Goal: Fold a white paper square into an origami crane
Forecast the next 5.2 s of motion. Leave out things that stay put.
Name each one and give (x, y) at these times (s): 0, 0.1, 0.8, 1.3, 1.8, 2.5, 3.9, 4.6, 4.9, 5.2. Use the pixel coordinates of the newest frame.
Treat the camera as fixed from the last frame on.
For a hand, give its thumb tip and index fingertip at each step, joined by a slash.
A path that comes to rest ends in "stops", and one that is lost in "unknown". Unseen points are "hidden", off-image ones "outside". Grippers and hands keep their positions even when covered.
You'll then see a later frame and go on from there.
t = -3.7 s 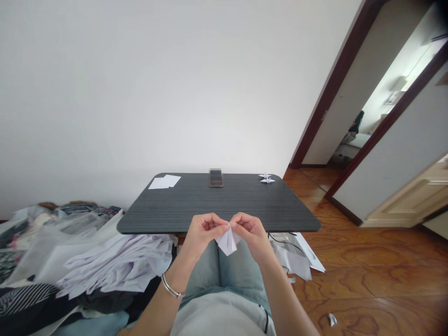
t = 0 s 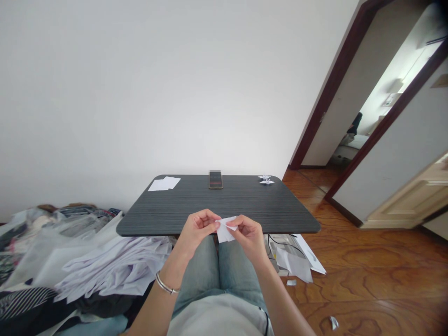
left hand: (223, 224)/(220, 222) (223, 223)/(220, 223) (223, 225)/(221, 223) (225, 228)/(226, 227) (219, 222)/(223, 223) (218, 219)/(222, 218) (218, 218)/(218, 217) (220, 219)/(217, 218) (218, 218)/(219, 217) (218, 216)/(219, 214)
right hand: (228, 227)/(228, 230) (228, 227)/(228, 230) (232, 228)/(233, 236) (234, 230)/(236, 238) (235, 219)/(235, 221) (232, 217)/(232, 224) (230, 220)/(230, 225) (229, 220)/(232, 226) stops

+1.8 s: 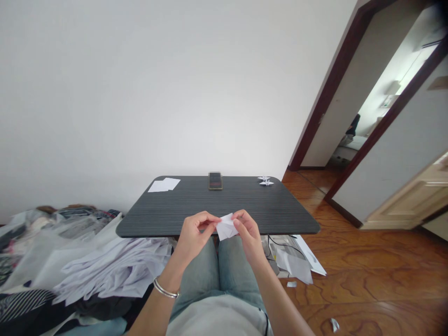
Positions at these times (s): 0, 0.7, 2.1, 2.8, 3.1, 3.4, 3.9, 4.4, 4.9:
left hand: (218, 224)/(223, 224) (217, 220)/(221, 219) (218, 219)/(217, 218) (219, 221)/(217, 219) (217, 219)/(218, 218) (217, 218)/(218, 216) (223, 220)/(221, 215) (224, 219)/(221, 213) (226, 219)/(224, 213)

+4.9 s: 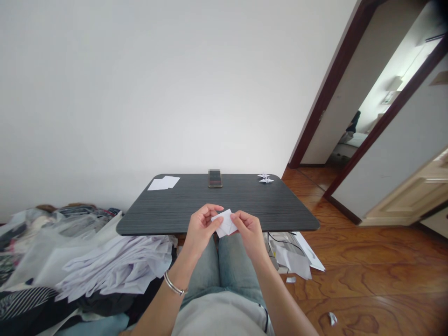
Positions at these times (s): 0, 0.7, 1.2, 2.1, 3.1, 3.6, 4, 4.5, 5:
left hand: (226, 217)/(224, 210) (227, 216)/(226, 212) (227, 217)/(224, 207) (227, 219)/(224, 208) (219, 216)/(218, 202) (219, 218)/(217, 214) (219, 219)/(216, 216) (218, 217)/(217, 219) (215, 213)/(218, 213)
right hand: (231, 214)/(231, 226) (230, 216)/(229, 225) (231, 214)/(230, 226) (226, 222)/(228, 227) (226, 221)/(228, 227) (230, 218)/(231, 225) (230, 219)/(231, 226) (228, 221)/(231, 230) (231, 217)/(235, 226)

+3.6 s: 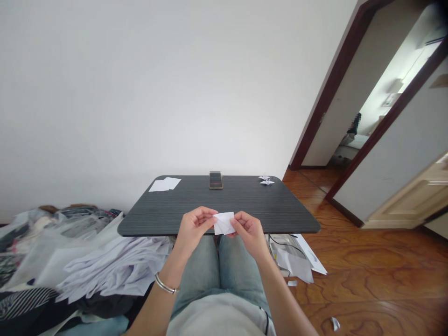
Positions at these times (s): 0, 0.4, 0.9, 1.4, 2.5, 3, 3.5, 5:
partly folded white origami paper: (224, 223) (224, 224) (224, 227) (226, 223) (225, 225) (226, 226) (223, 225) (229, 238)
left hand: (219, 220)/(217, 215) (220, 220)/(217, 218) (219, 218)/(218, 220) (215, 214)/(219, 214) (223, 216)/(217, 225) (222, 215)/(219, 222) (214, 211)/(218, 223) (226, 226)/(228, 225)

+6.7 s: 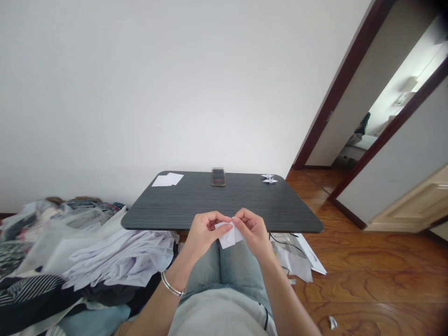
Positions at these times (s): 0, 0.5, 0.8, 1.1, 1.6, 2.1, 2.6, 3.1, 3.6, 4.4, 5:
partly folded white origami paper: (230, 234) (228, 224) (228, 224) (230, 225) (229, 220) (229, 220) (228, 219) (229, 221) (224, 222) (228, 221) (225, 218)
left hand: (236, 227)/(231, 225) (236, 227)/(228, 220) (235, 228)/(231, 217) (235, 227)/(233, 218) (235, 228)/(234, 213) (235, 229)/(235, 211) (235, 227)/(233, 210) (234, 226)/(235, 213) (232, 220)/(229, 218) (231, 225)/(231, 212) (227, 217)/(229, 212)

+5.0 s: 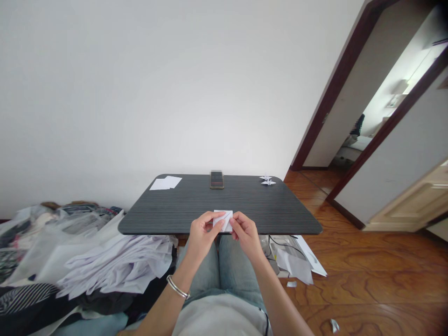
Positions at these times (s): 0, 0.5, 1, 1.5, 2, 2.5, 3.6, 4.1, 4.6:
right hand: (231, 218)/(230, 226) (233, 218)/(231, 218) (223, 229)/(229, 217) (233, 224)/(232, 220) (233, 218)/(233, 222) (233, 217)/(233, 223) (232, 223)/(231, 220) (232, 221)/(235, 226) (230, 225)/(231, 228)

